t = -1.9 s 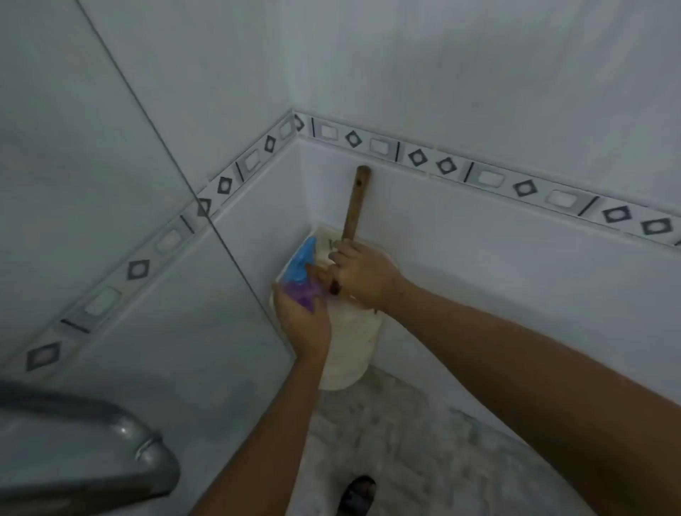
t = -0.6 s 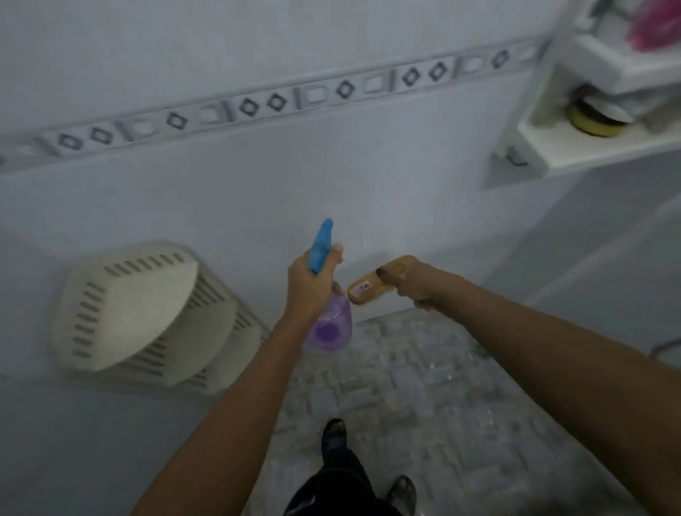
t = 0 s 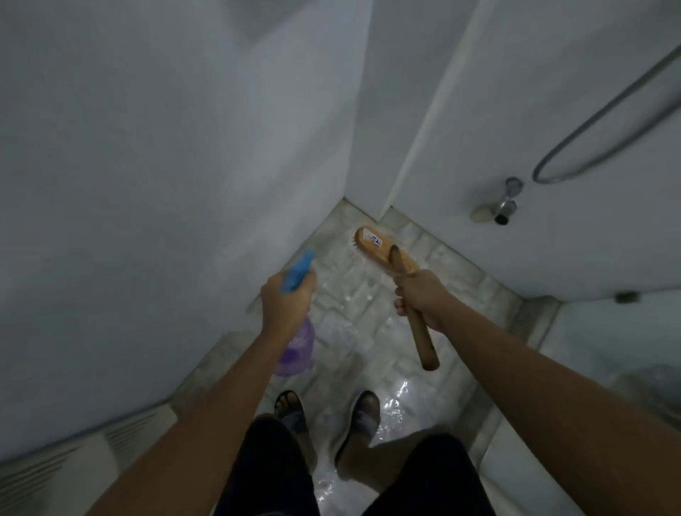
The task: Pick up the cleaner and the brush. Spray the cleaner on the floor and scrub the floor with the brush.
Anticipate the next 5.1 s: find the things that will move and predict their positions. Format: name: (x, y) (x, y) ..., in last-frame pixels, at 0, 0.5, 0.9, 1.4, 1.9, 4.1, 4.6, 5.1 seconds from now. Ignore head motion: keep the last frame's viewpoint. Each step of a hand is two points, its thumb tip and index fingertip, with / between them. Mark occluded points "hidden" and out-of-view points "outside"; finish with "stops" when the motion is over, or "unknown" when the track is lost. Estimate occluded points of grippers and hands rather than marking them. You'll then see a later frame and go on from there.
purple spray bottle with blue nozzle: (298, 338) (296, 328) (282, 327) (277, 324) (270, 321) (260, 314) (295, 316) (289, 311)
wooden scrub brush with handle: (400, 266) (367, 276) (359, 275) (351, 282) (347, 286) hidden (349, 313) (352, 304)
left hand: (309, 275)/(309, 291) (313, 288)/(306, 299) (310, 290)/(298, 296) (304, 289)/(294, 294) (299, 288)/(285, 290) (279, 280)/(272, 288) (330, 295)/(316, 290) (324, 290)/(308, 285)
right hand: (402, 283)/(393, 280) (367, 283)/(365, 285) (360, 280)/(360, 283) (352, 288)/(353, 291) (348, 293)/(350, 295) unknown

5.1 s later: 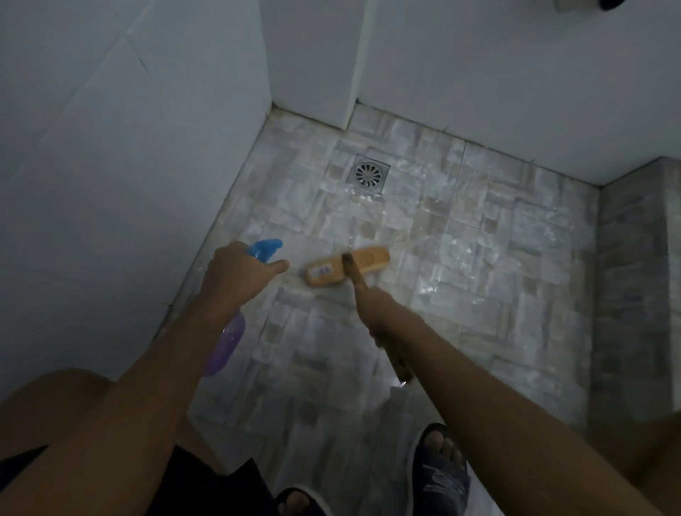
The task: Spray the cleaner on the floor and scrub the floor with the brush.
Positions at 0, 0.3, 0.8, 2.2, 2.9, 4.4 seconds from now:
purple spray bottle with blue nozzle: (230, 331) (226, 323) (198, 326) (141, 339) (269, 321) (276, 294)
wooden scrub brush with handle: (355, 276) (343, 261) (305, 228) (235, 270) (391, 336) (382, 248)
left hand: (291, 261)/(256, 264) (282, 245)/(247, 249) (240, 236)/(214, 247) (182, 236)/(166, 262) (339, 263)/(309, 260) (332, 221)/(304, 232)
right hand: (358, 289)/(359, 303) (348, 274)/(349, 289) (317, 247)/(319, 246) (255, 284)/(256, 286) (392, 351)/(383, 372) (382, 277)/(382, 277)

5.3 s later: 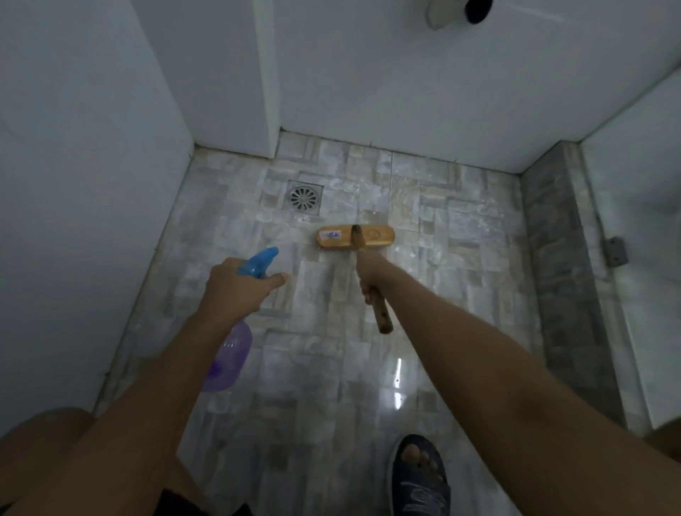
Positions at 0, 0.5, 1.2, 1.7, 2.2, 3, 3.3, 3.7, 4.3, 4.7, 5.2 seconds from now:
purple spray bottle with blue nozzle: (231, 344) (227, 341) (214, 329) (213, 333) (200, 343) (190, 349) (174, 343) (146, 312) (84, 297) (103, 281) (114, 274)
wooden scrub brush with handle: (360, 244) (350, 266) (339, 285) (312, 249) (286, 213) (270, 245) (268, 268) (267, 265) (267, 258) (264, 248) (227, 193)
left hand: (285, 273)/(267, 281) (266, 262)/(251, 271) (235, 246)/(225, 263) (237, 253)/(227, 268) (225, 260)/(211, 275) (209, 259)/(187, 271) (194, 252)/(170, 268) (205, 225)/(166, 231) (176, 204)/(132, 202) (128, 192)/(113, 216) (126, 193)/(114, 215)
right hand: (368, 271)/(362, 268) (352, 275)/(355, 292) (343, 296)/(347, 317) (313, 261)/(316, 278) (297, 238)/(295, 240) (279, 265)/(282, 266) (274, 274)/(285, 290) (275, 274)/(286, 285) (293, 290)/(288, 286) (273, 257)/(282, 268) (234, 196)/(248, 210)

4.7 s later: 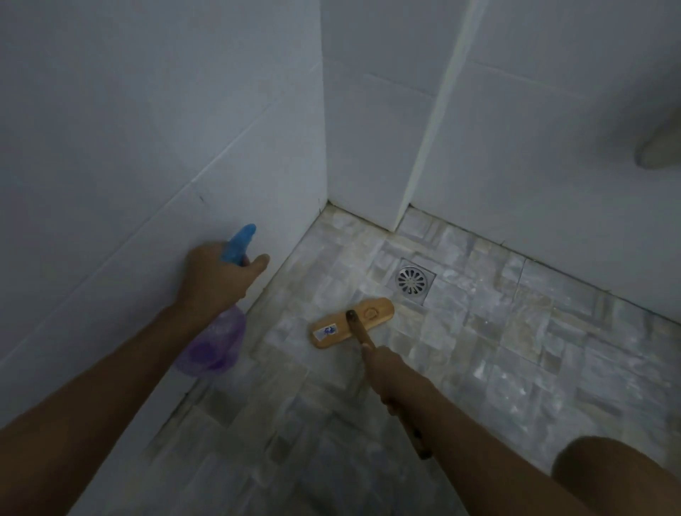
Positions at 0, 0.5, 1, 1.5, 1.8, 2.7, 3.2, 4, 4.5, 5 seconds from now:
purple spray bottle with blue nozzle: (217, 333) (228, 327) (228, 329) (223, 334) (223, 334) (175, 435) (140, 488) (136, 480) (133, 487) outside
wooden scrub brush with handle: (360, 332) (343, 262) (324, 244) (355, 284) (328, 239) (331, 328) (326, 340) (295, 355) (263, 352) (227, 370)
left hand: (265, 257)/(246, 274) (263, 255)/(247, 272) (264, 254)/(248, 270) (259, 260)/(244, 278) (259, 260)/(244, 277) (236, 351)/(221, 371) (207, 380)/(201, 386) (194, 382)/(190, 363) (189, 384)/(187, 355) (156, 417)/(143, 420)
right hand: (367, 348)/(370, 358) (348, 268)/(356, 282) (328, 244)/(340, 258) (359, 288)/(373, 304) (336, 245)/(346, 258) (341, 337)/(360, 352) (332, 349)/(341, 366) (302, 364)/(316, 375) (265, 359)/(281, 368) (238, 387)/(248, 388)

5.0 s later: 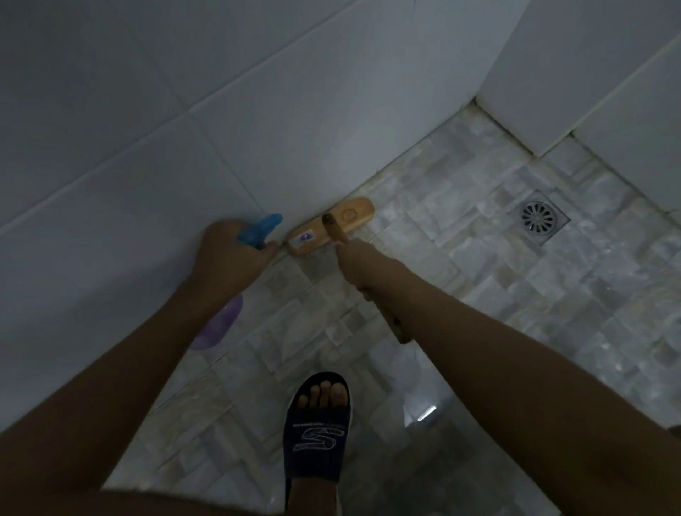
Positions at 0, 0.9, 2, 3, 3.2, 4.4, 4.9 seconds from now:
purple spray bottle with blue nozzle: (222, 315) (273, 283) (330, 225) (432, 244) (456, 254) (491, 245) (492, 244)
wooden scrub brush with handle: (336, 232) (376, 194) (451, 157) (575, 323) (562, 355) (572, 314) (650, 227)
left hand: (275, 243)/(262, 242) (321, 216)/(304, 228) (390, 184)/(372, 189) (521, 245)/(501, 236) (558, 265)/(516, 249) (585, 239)/(559, 227) (574, 227)/(553, 217)
right hand: (345, 249)/(347, 256) (385, 200)/(394, 218) (454, 166)/(453, 177) (571, 332)/(545, 350) (559, 361)/(538, 381) (572, 314)/(543, 334) (643, 235)/(623, 240)

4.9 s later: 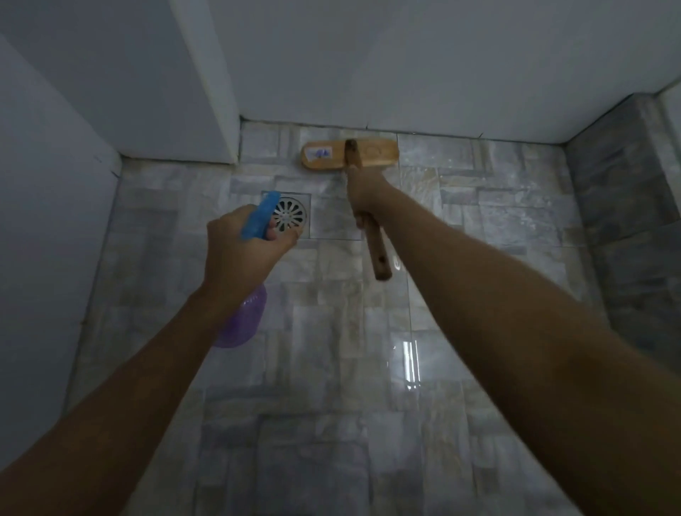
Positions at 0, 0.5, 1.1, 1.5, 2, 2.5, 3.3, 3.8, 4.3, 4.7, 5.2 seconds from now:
purple spray bottle with blue nozzle: (245, 309) (240, 309) (175, 318) (164, 313) (153, 322) (161, 320) (158, 327) (156, 327) (180, 343) (174, 365) (134, 378)
wooden scrub brush with handle: (354, 164) (356, 197) (322, 207) (286, 153) (276, 139) (275, 150) (264, 223) (326, 237) (350, 333) (334, 373) (295, 286)
left hand: (295, 226)/(273, 231) (263, 221)/(255, 229) (202, 225)/(183, 233) (180, 218)/(166, 230) (164, 225)/(156, 236) (187, 224)/(176, 234) (169, 233)/(163, 243) (223, 236)/(205, 260) (247, 264)/(224, 270) (246, 273)/(214, 291) (203, 267)/(177, 287)
right hand: (357, 173)/(350, 188) (356, 214)/(353, 225) (321, 215)/(325, 237) (295, 186)/(289, 185) (283, 168)/(270, 174) (280, 188)/(274, 183) (265, 233)/(272, 239) (323, 242)/(329, 272) (346, 343)/(354, 374) (330, 382)/(337, 415) (291, 293)/(293, 309)

